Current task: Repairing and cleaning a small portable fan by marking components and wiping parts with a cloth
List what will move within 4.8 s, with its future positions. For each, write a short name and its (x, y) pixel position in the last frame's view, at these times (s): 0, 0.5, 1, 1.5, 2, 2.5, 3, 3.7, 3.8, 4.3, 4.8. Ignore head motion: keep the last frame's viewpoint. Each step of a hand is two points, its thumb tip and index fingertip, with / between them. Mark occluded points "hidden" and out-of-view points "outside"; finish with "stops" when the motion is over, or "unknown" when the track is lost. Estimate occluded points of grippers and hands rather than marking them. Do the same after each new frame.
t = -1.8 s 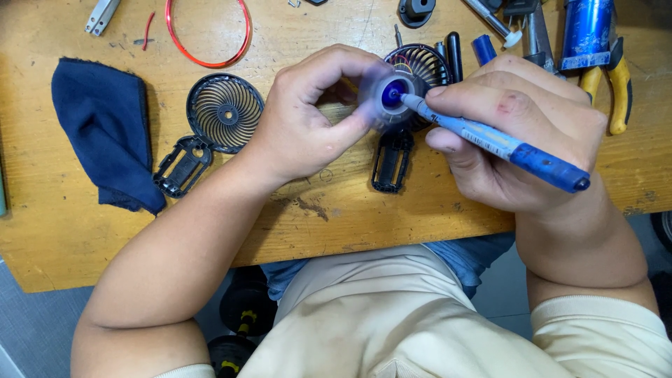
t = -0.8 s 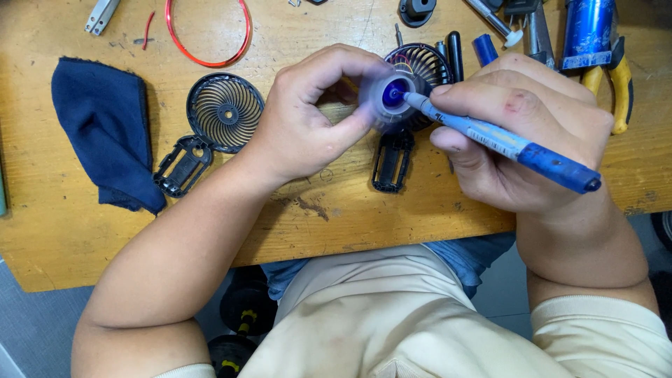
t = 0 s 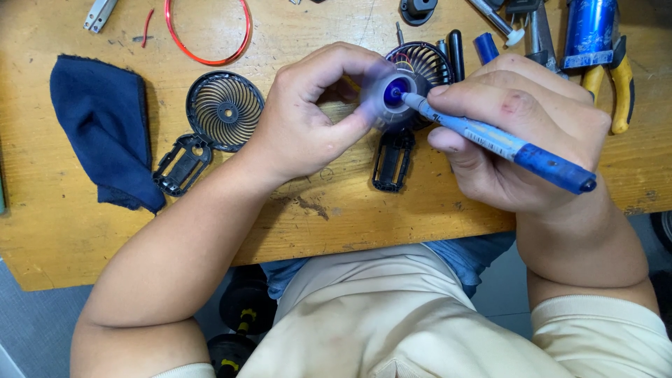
blue marker pen: (498, 142) (495, 142) (495, 142) (497, 140) (498, 140) (499, 140) (500, 140) (499, 139) (498, 137) (493, 129) (490, 127)

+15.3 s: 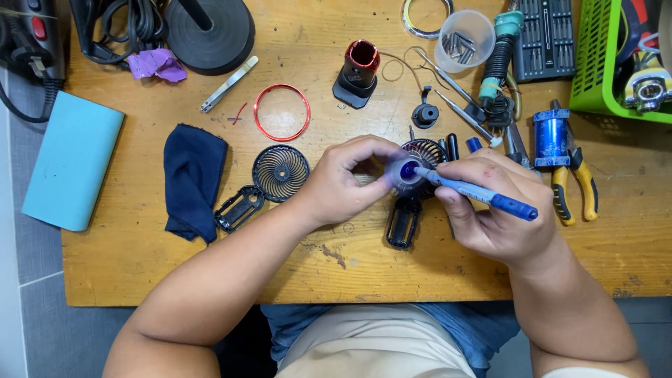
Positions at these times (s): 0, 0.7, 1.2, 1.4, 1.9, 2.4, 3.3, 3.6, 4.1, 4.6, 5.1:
blue marker pen: (476, 192) (482, 190) (475, 190) (476, 190) (474, 191) (477, 191) (474, 192) (474, 193) (478, 194) (475, 192) (492, 185)

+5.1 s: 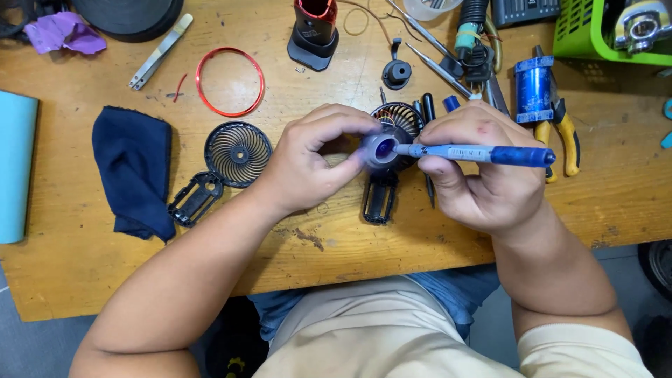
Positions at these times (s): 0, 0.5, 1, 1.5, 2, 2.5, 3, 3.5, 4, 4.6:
blue marker pen: (474, 153) (467, 157) (462, 158) (461, 158) (462, 157) (462, 159) (471, 160) (489, 162) (482, 160) (478, 159)
right hand: (427, 161)/(427, 139) (415, 165)/(418, 140) (415, 165)/(417, 140) (411, 165)/(415, 140) (413, 164)/(416, 140) (413, 163)/(415, 142) (421, 165)/(423, 142) (435, 160)/(437, 134) (432, 162)/(432, 132) (427, 160)/(430, 132)

